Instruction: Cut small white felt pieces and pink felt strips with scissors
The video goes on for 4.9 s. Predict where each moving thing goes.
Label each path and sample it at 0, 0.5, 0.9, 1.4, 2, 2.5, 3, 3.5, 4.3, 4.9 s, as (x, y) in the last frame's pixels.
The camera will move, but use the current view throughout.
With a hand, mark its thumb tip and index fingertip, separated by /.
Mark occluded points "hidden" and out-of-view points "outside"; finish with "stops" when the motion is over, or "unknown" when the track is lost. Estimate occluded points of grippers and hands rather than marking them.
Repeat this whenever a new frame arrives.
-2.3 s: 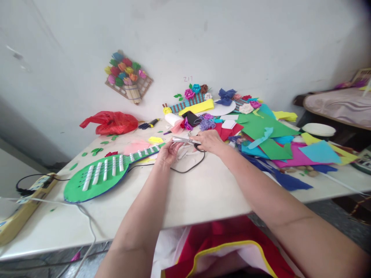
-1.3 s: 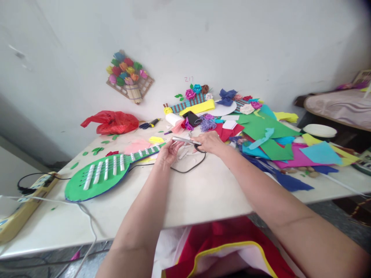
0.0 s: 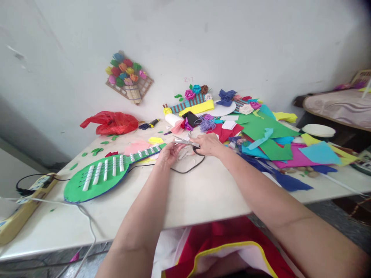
black-handled scissors: (189, 144) (191, 143) (191, 143) (191, 143) (197, 132) (213, 142) (219, 144) stops
small white felt piece: (177, 141) (177, 141) (177, 140) (176, 140) (179, 141) (181, 143) (182, 140) (184, 141) stops
left hand: (175, 142)/(176, 140) (175, 142)/(177, 139) (174, 142)/(177, 139) (174, 142)/(176, 141) (174, 140)/(177, 142) (178, 138)/(178, 143) (179, 137)/(179, 140) (180, 137)/(183, 138) (183, 139)/(183, 144) (186, 139)/(182, 146)
right hand: (194, 150)/(191, 141) (192, 151)/(190, 141) (193, 149)/(190, 141) (193, 149)/(191, 142) (195, 140)/(201, 134) (210, 143)/(213, 141) (205, 135)/(207, 136) (184, 141)/(186, 148) stops

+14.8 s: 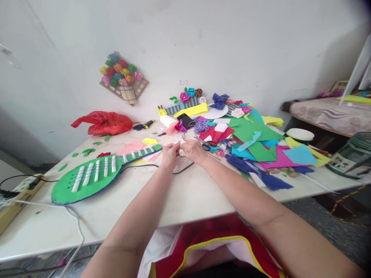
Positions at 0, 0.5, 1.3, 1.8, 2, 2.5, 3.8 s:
left hand: (181, 141)/(177, 149) (177, 139)/(174, 148) (181, 141)/(177, 150) (182, 141)/(178, 150) (180, 140)/(176, 148) (175, 138)/(172, 147) (187, 144)/(187, 153)
right hand: (181, 146)/(182, 149) (179, 147)/(179, 144) (181, 145)/(183, 147) (183, 147)/(183, 149) (180, 146)/(180, 146) (182, 146)/(182, 146) (184, 138)/(185, 143)

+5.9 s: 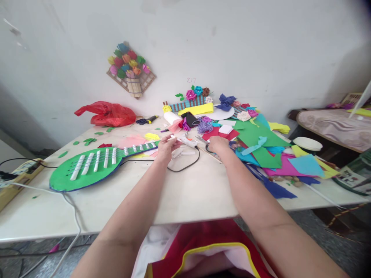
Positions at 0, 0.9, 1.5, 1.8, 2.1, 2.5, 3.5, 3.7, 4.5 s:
black-handled scissors: hidden (208, 142) (198, 134) (192, 140) (188, 141) stops
left hand: (178, 137)/(174, 136) (177, 136)/(173, 140) (174, 135)/(173, 138) (170, 135)/(171, 137) stops

